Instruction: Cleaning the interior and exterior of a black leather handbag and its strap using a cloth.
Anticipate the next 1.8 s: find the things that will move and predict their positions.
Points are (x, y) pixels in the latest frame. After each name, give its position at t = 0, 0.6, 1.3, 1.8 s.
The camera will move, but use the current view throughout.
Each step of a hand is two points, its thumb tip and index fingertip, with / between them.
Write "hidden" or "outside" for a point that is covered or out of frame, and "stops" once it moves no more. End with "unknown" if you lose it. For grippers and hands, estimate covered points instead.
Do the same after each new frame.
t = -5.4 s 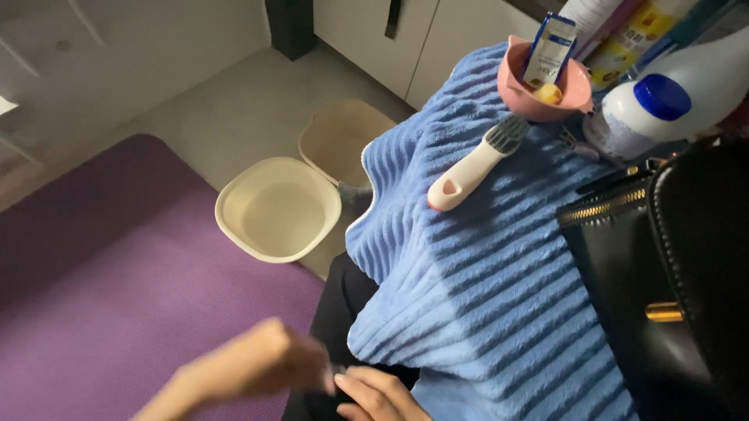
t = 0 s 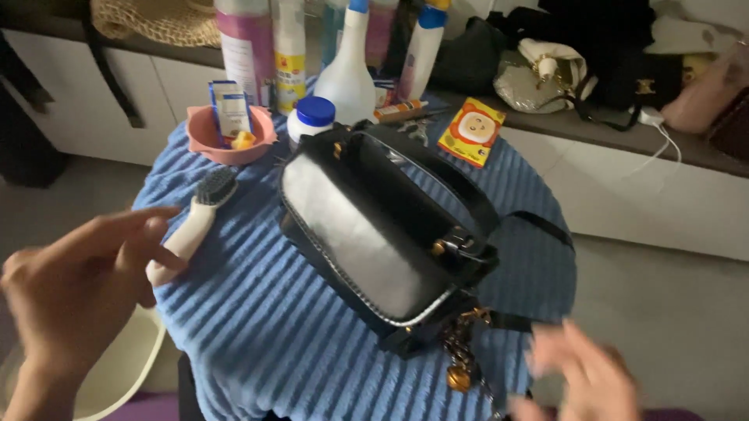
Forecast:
black leather handbag: (380, 234) (444, 220) (429, 197) (415, 217)
left hand: (155, 214)/(169, 212) (349, 218)/(314, 177) (356, 191)/(340, 143) (353, 232)/(330, 181)
right hand: (495, 389)/(564, 298) (514, 298)/(566, 204) (512, 230)/(517, 142) (478, 262)/(510, 161)

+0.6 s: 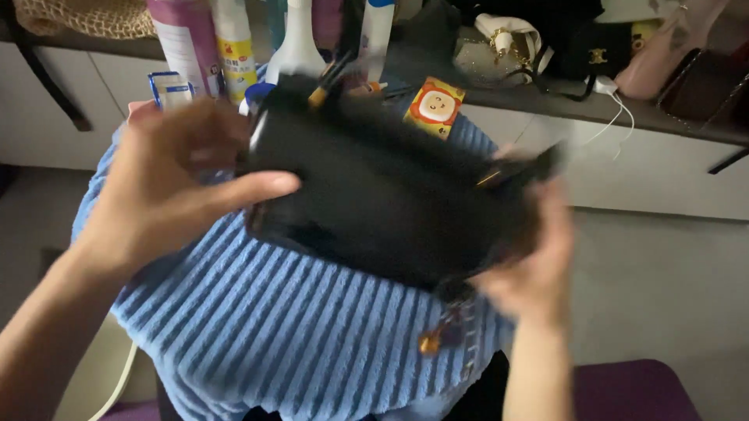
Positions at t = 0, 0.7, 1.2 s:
black leather handbag: (392, 187) (377, 165) (371, 189)
left hand: (288, 188)/(252, 150) (290, 159)/(276, 113) (301, 204)/(276, 155)
right hand: (458, 256)/(505, 162) (455, 191)/(460, 104) (435, 230)/(461, 127)

